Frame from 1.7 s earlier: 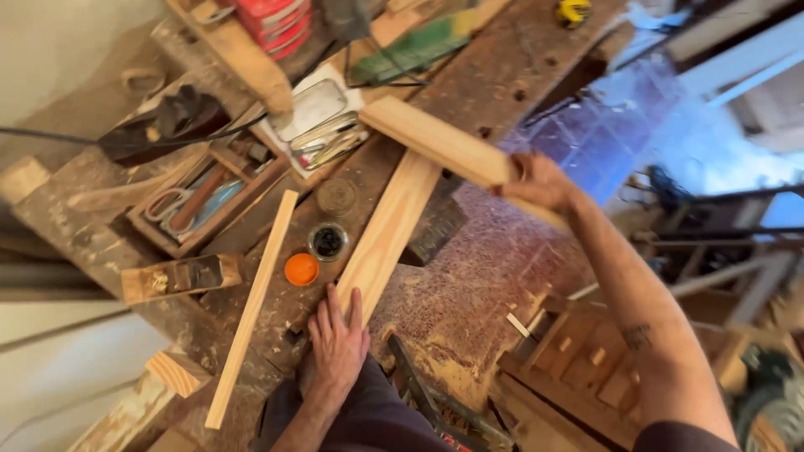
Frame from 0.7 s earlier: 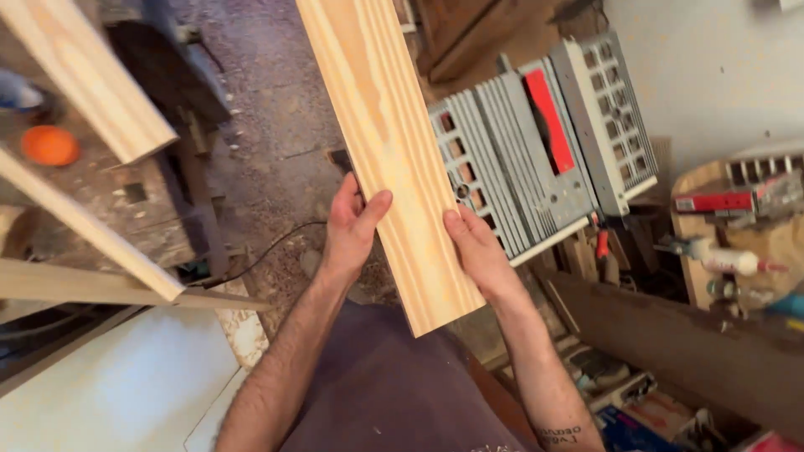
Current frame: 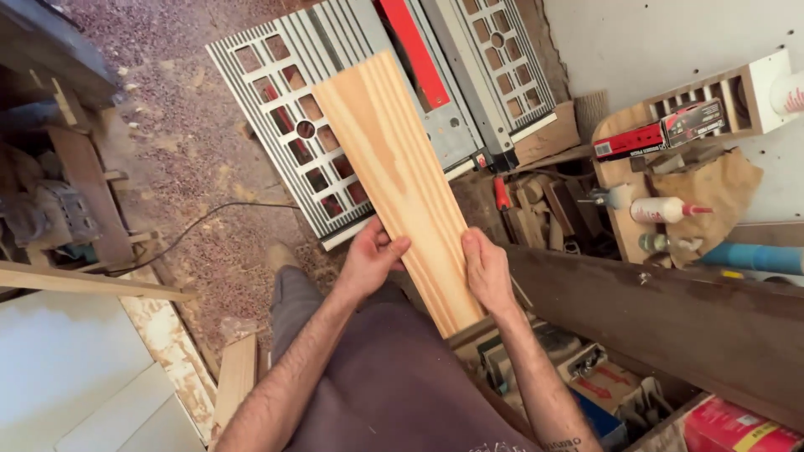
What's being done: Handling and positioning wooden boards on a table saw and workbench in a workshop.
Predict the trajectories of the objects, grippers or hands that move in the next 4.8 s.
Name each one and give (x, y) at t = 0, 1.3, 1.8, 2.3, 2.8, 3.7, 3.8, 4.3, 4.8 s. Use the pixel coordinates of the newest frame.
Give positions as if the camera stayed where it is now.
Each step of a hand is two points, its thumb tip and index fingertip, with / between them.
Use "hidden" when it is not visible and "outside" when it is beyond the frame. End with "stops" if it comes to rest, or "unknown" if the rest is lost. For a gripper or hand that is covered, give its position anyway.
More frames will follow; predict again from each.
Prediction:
wide pine board with striped grain: (404, 195) (489, 182) (487, 178) (482, 171) (478, 170) (472, 156) (473, 154) (468, 147) (467, 137)
left hand: (408, 239)/(400, 226) (490, 210)/(459, 173) (481, 203)/(454, 169) (474, 197)/(450, 163) (483, 219)/(459, 183) (475, 199)/(451, 163) (475, 196)/(451, 160) (469, 186)/(441, 154) (467, 170)/(445, 130)
right hand: (471, 237)/(462, 253) (527, 196)/(514, 212) (520, 187)/(518, 175) (492, 149)/(473, 133) (490, 147)/(470, 129) (481, 140)/(461, 115) (484, 150)/(463, 122) (516, 247)/(491, 188) (514, 227)/(484, 176)

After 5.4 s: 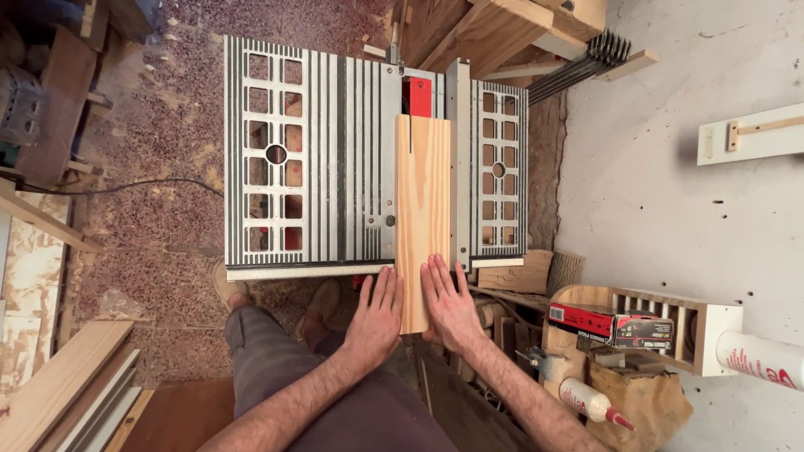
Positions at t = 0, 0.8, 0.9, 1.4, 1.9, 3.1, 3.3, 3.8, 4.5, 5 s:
wide pine board with striped grain: (423, 223) (424, 198) (423, 193) (422, 181) (422, 162) (433, 129) (429, 119) (419, 86) (415, 61) (414, 42)
left hand: (398, 336)/(401, 280) (396, 311)/(403, 250) (395, 308)/(403, 246) (396, 295)/(401, 234) (397, 276)/(400, 218) (411, 238)/(406, 190) (388, 154)/(372, 124) (399, 17)/(376, 10) (411, 12)/(401, 19) outside
right hand: (432, 335)/(424, 269) (433, 307)/(427, 243) (432, 305)/(428, 246) (428, 292)/(427, 243) (427, 276)/(428, 225) (432, 237)/(436, 188) (432, 229)/(435, 179) (428, 199)/(430, 144) (425, 168)/(427, 113) (423, 157)/(429, 101)

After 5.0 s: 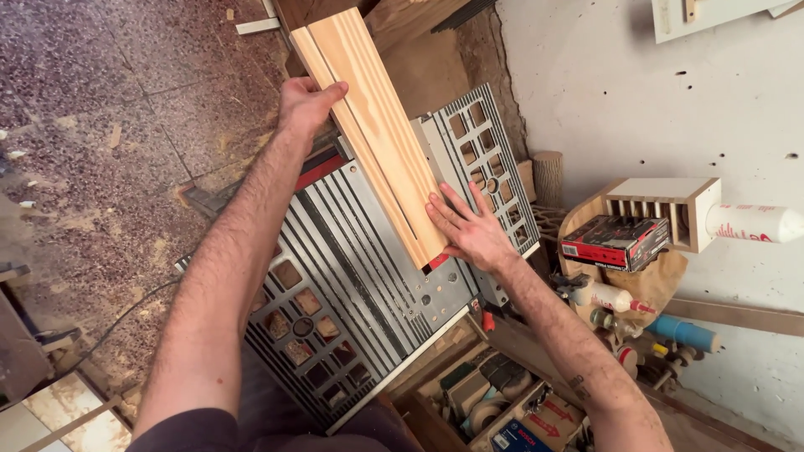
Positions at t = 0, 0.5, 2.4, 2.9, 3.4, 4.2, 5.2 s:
wide pine board with striped grain: (374, 141) (368, 128) hidden hidden outside outside outside
thin pine strip: hidden hidden (170, 416) outside outside stops
left hand: (344, 87)/(317, 82) (344, 86)/(313, 80) outside outside outside outside outside

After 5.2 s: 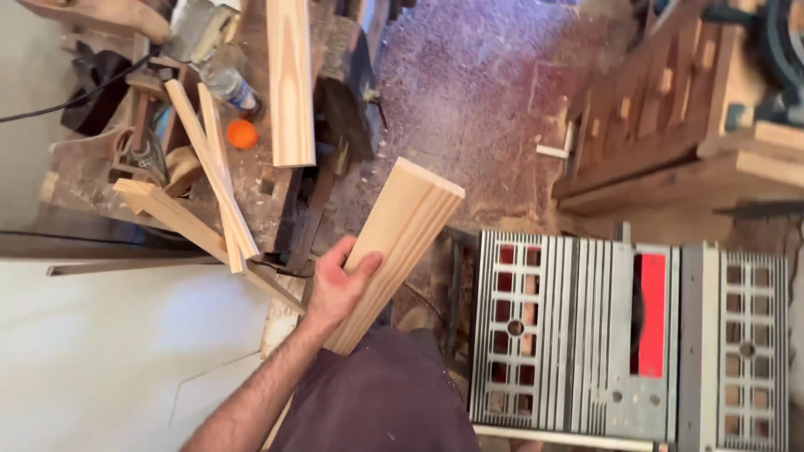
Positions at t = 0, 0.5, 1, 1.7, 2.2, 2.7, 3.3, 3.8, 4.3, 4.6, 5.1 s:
wide pine board with striped grain: (387, 255) (303, 103) (284, 32) outside outside outside outside outside outside outside outside
pine board with oval grain: (290, 69) (290, 69) (281, 51) outside outside stops
left hand: (380, 247)/(364, 256) (294, 64)/(277, 66) (310, 10)/outside outside outside outside outside outside outside outside outside

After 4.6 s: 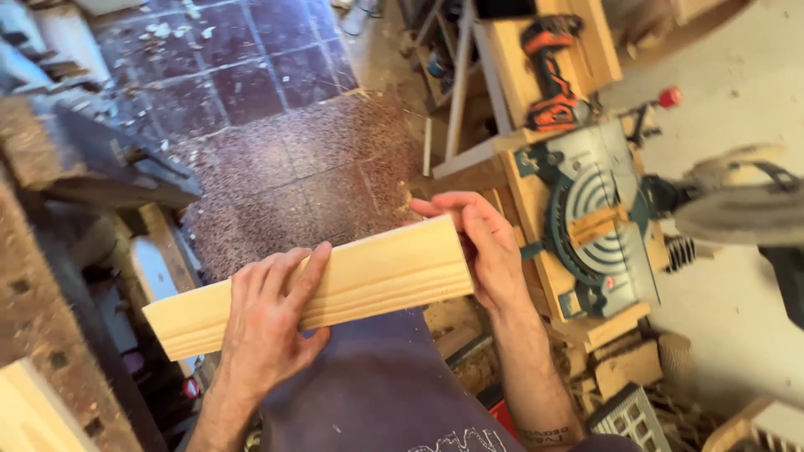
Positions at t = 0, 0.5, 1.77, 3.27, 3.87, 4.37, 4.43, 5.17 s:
wide pine board with striped grain: (314, 286) (221, 292) (19, 265) outside outside outside outside outside
black smartphone: (505, 8) (505, 8) (505, 8) (505, 8) outside outside outside outside
left hand: (322, 326)/(323, 249) (227, 340)/(192, 257) (61, 263)/outside (10, 222)/outside (232, 32)/outside outside outside outside
right hand: (466, 210)/(434, 205) (411, 194)/(396, 193) unknown

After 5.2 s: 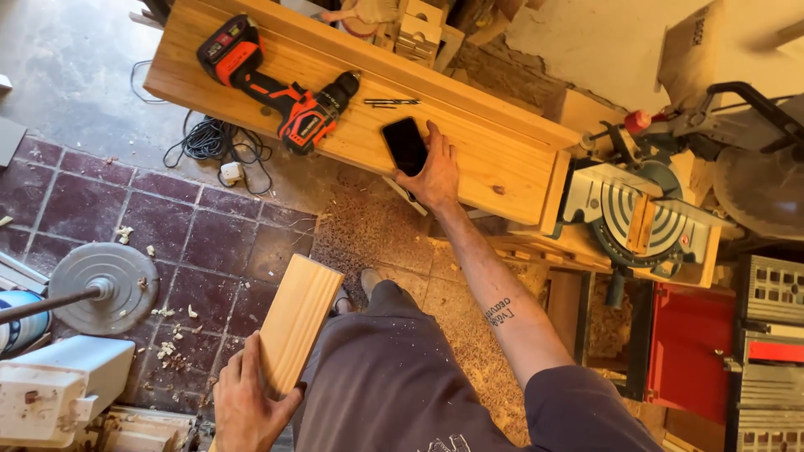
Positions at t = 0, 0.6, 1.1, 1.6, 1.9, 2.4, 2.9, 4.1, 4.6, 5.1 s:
wide pine board with striped grain: (276, 358) (270, 371) outside outside outside outside outside outside outside outside
left hand: (297, 392)/(251, 332) (300, 396)/(249, 343) outside/(317, 442) outside outside outside outside outside outside outside
right hand: (395, 172)/(430, 123) (384, 178)/(430, 128) (380, 269)/(376, 247) outside outside outside outside outside outside outside

